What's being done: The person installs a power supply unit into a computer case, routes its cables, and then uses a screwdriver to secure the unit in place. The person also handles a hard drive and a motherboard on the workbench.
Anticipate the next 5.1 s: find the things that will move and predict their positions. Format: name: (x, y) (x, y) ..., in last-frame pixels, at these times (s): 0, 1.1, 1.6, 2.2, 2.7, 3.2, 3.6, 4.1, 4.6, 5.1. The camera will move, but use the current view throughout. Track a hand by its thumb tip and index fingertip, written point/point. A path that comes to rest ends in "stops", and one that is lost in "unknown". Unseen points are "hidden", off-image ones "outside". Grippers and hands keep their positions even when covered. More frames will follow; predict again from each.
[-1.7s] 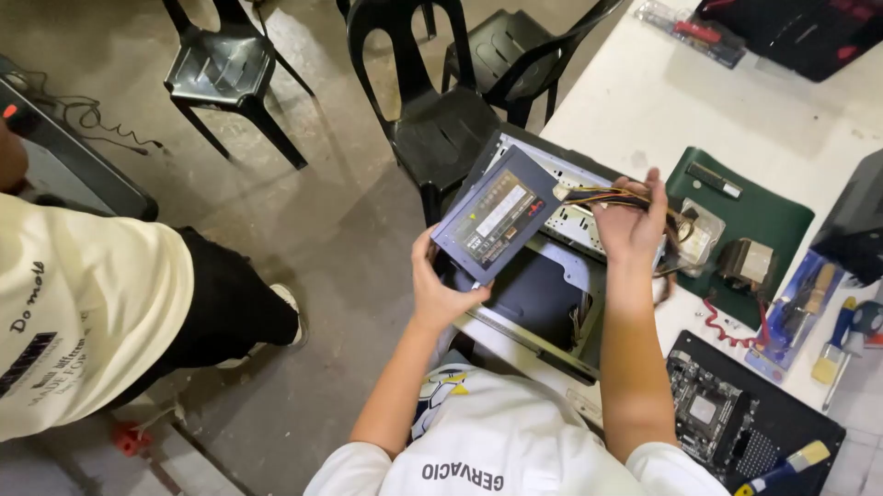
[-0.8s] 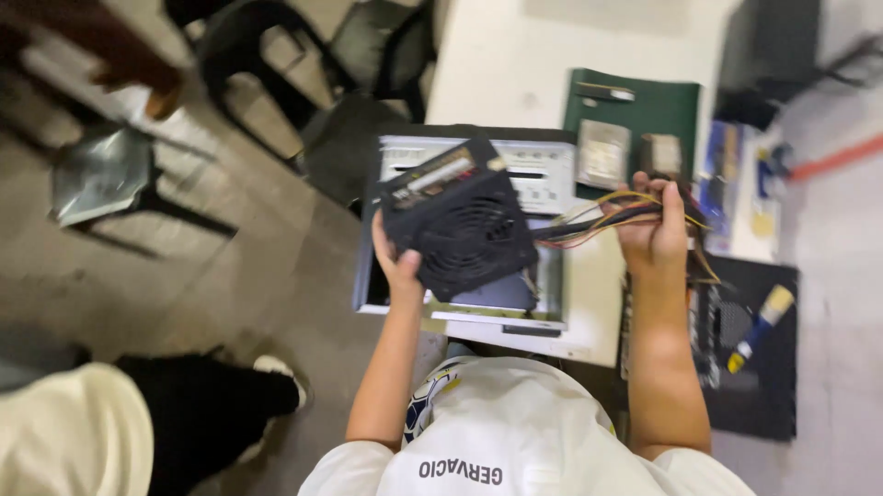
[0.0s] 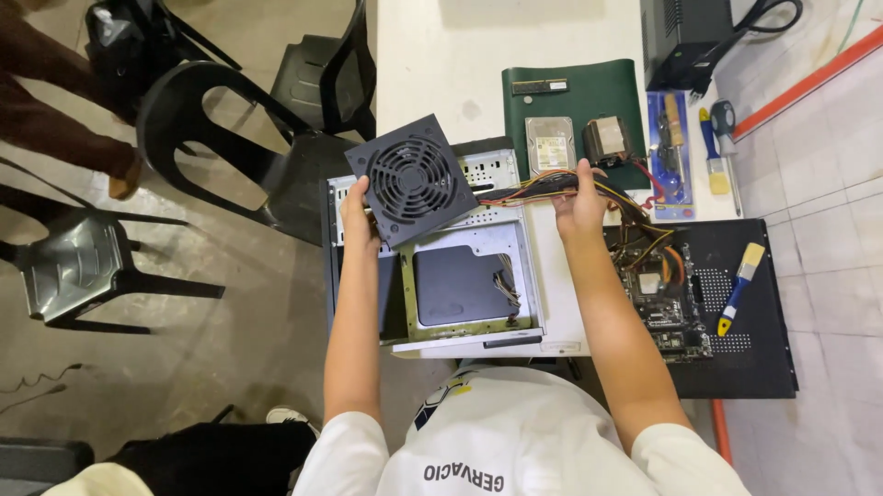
black power supply unit: (410, 180) (401, 199) stops
power supply cable bundle: (577, 183) (561, 214) (532, 229) (522, 215) (523, 214) (524, 218) (524, 222) (518, 217) (521, 237) (525, 225)
paintbrush with blue and yellow handle: (740, 288) (740, 288) (712, 302) (557, 247) (581, 207) (575, 204) (559, 215) (555, 243) (577, 230) (597, 231)
left hand: (366, 176)/(368, 182) (557, 205)/(569, 200) (523, 227)/(526, 221) (465, 212)/(482, 194) (464, 215)/(485, 194) (465, 220)/(490, 198) (466, 220)/(495, 198) (475, 216)/(495, 201) (494, 212)/(497, 215) (502, 192)/(514, 193)
right hand: (582, 158)/(590, 172) (575, 296)/(556, 282) (699, 319)/(715, 335) (616, 239)/(621, 239) (598, 210)/(592, 211) (602, 206)/(596, 208) (605, 208)/(593, 210) (610, 241)/(602, 239) (631, 229)/(618, 230) (631, 224)/(627, 225)

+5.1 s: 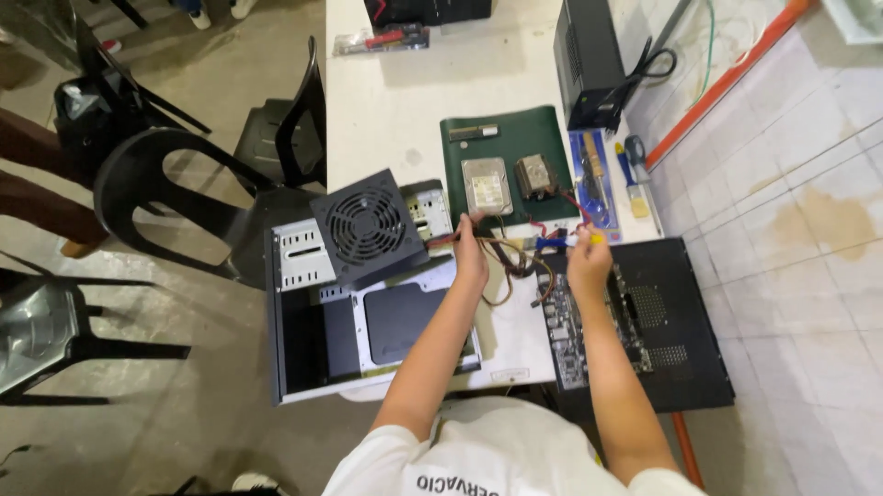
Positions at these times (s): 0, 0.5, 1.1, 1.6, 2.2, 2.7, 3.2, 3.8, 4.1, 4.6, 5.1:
paintbrush with blue and yellow handle: (555, 241) (543, 235) (566, 248) (568, 236) (562, 228) (509, 229) (504, 235) (547, 231) (545, 232) (554, 238) (568, 256)
left hand: (467, 214)/(478, 215) (481, 212)/(490, 213) (489, 213)/(499, 222) (502, 216)/(491, 231) (505, 219)/(497, 225) (516, 219)/(507, 225) (509, 227)/(499, 240) (490, 205)/(503, 211) (480, 208)/(502, 203) (492, 214)/(495, 215) (498, 226)/(508, 240)
right hand: (584, 232)/(581, 234) (584, 230)/(576, 232) (602, 237)/(597, 239) (612, 231)/(604, 232) (597, 234)/(585, 230) (532, 252)/(532, 241) (533, 268)/(531, 260) (589, 231)/(581, 236) (577, 231)/(569, 234) (582, 231)/(575, 232) (591, 253)/(584, 256)

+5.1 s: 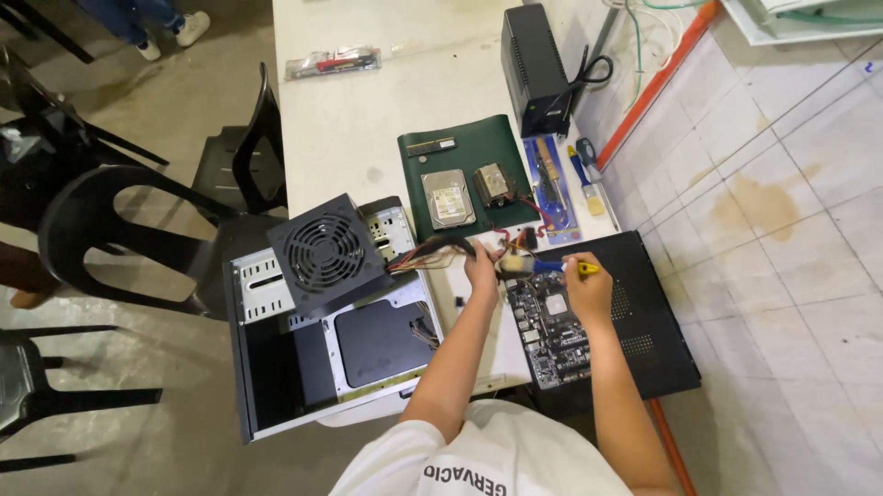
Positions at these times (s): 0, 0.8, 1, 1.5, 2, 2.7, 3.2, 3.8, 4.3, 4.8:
power supply cable bundle: (466, 247) (468, 231) (468, 232) (470, 231) (472, 229) (472, 233) stops
paintbrush with blue and yellow handle: (548, 266) (549, 269) (565, 265) (564, 285) (583, 294) (582, 296) (572, 299) (589, 299) (584, 290) (562, 275)
left hand: (477, 239)/(488, 251) (478, 226)/(486, 240) (478, 224)/(485, 238) (481, 223)/(486, 235) (485, 223)/(489, 235) (491, 214)/(493, 228) (490, 225)/(493, 238) (488, 225)/(491, 240) (491, 222)/(493, 237) (494, 228)/(503, 226)
right hand: (570, 259)/(563, 262) (565, 277)/(561, 274) (572, 281)/(568, 277) (581, 291)/(576, 288) (610, 298)/(599, 296) (619, 297)/(606, 298) (612, 307)/(602, 309) (614, 299)/(605, 302) (609, 293)/(600, 294) (577, 273)/(572, 275)

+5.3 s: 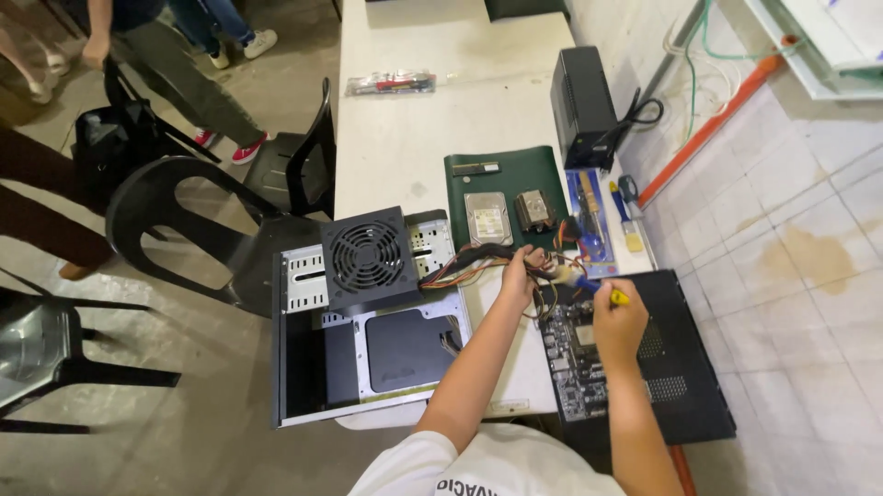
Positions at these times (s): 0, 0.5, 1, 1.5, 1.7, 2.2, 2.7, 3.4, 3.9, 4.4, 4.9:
black power supply unit: (370, 260) (370, 260) (370, 260) (370, 260) (370, 260) (370, 260) (370, 260) (365, 249) (394, 281) (351, 265) (308, 206)
power supply cable bundle: (509, 252) (497, 255) (487, 247) (485, 254) (483, 260) (473, 280) (473, 280) (473, 280) (473, 280) (473, 280) (464, 255)
paintbrush with blue and yellow handle: (589, 285) (563, 272) (565, 240) (529, 239) (509, 232) (523, 234) (589, 256) (644, 327) (633, 334) (620, 343) (620, 343)
left hand: (523, 246)/(534, 245) (510, 246)/(528, 248) (502, 241)/(504, 244) (488, 252)/(488, 251) (495, 263)/(493, 256) (504, 305)/(499, 299) (305, 286)/(300, 284) (338, 280)/(311, 276) (387, 342)/(316, 316) (344, 350)/(274, 327) (458, 261)/(425, 227)
right hand: (605, 284)/(601, 288) (594, 270)/(592, 274) (586, 229)/(589, 233) (545, 217)/(543, 222) (531, 210)/(530, 213) (520, 222)/(524, 222) (613, 254)/(613, 251) (639, 322)/(661, 312) (436, 288)/(387, 194) (377, 295)/(328, 217) (342, 261)/(277, 118)

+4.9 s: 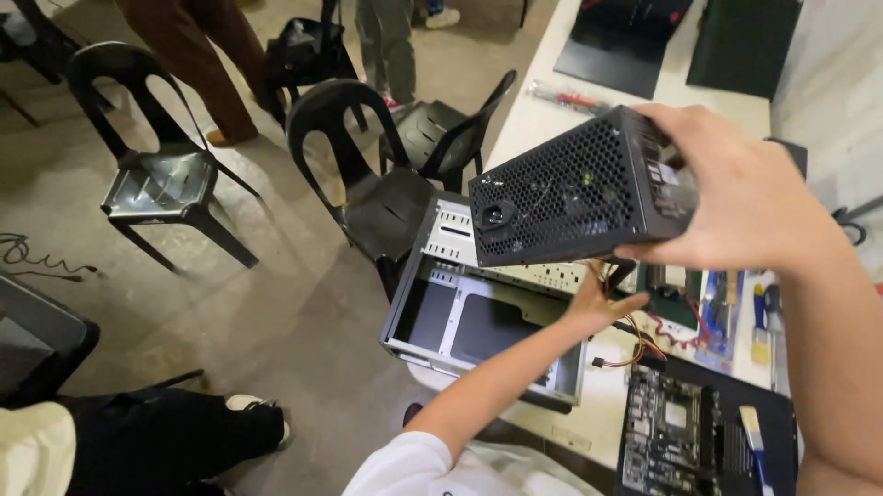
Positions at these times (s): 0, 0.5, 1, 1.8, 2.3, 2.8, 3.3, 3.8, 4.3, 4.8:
black power supply unit: (579, 189) (614, 103) (513, 156) (501, 172) (407, 228) (482, 295) (465, 309) (453, 309) (472, 298) (476, 298)
power supply cable bundle: (615, 292) (594, 257) (466, 266) (532, 276) (600, 259) (552, 337) (534, 356) (517, 365) (487, 368) (494, 372)
left hand: (654, 298)/(612, 251) (603, 205)/(604, 230) (438, 292)/(388, 189) (448, 256)/(344, 104) (424, 288)/(318, 245) (485, 342)/(466, 321) (474, 353)/(477, 335) (474, 337)/(488, 315) (480, 331)/(482, 306) (480, 344)/(469, 310)
right hand: (625, 252)/(638, 108) (656, 195)/(618, 123) (554, 223)/(587, 84) (538, 271)/(519, 248) (592, 259)/(597, 246) (533, 293)/(527, 294) (512, 272)/(508, 305) (481, 281)/(486, 301) (494, 297)/(500, 305) (502, 306)/(513, 305)

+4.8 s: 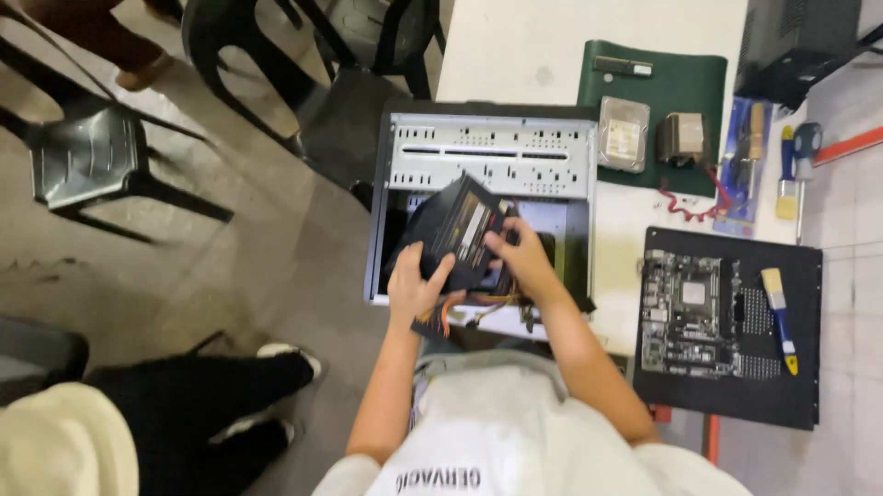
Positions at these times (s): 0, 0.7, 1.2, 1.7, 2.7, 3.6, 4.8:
black power supply unit: (450, 240) (431, 249) (417, 246) (414, 246) (408, 254) (406, 266) (406, 266)
power supply cable bundle: (490, 300) (460, 306) (459, 293) (468, 288) (468, 271) (515, 261) (518, 223)
left hand: (464, 290)/(443, 257) (441, 298)/(415, 271) (434, 293)/(408, 257) (445, 287)/(410, 256) (442, 289)/(409, 270) (420, 322)/(416, 312) (459, 344)/(458, 338)
right hand: (482, 240)/(495, 233) (451, 251)/(466, 226) (440, 246)/(449, 219) (440, 243)/(444, 215) (433, 226)/(441, 215) (487, 232)/(471, 221) (547, 277)/(541, 263)

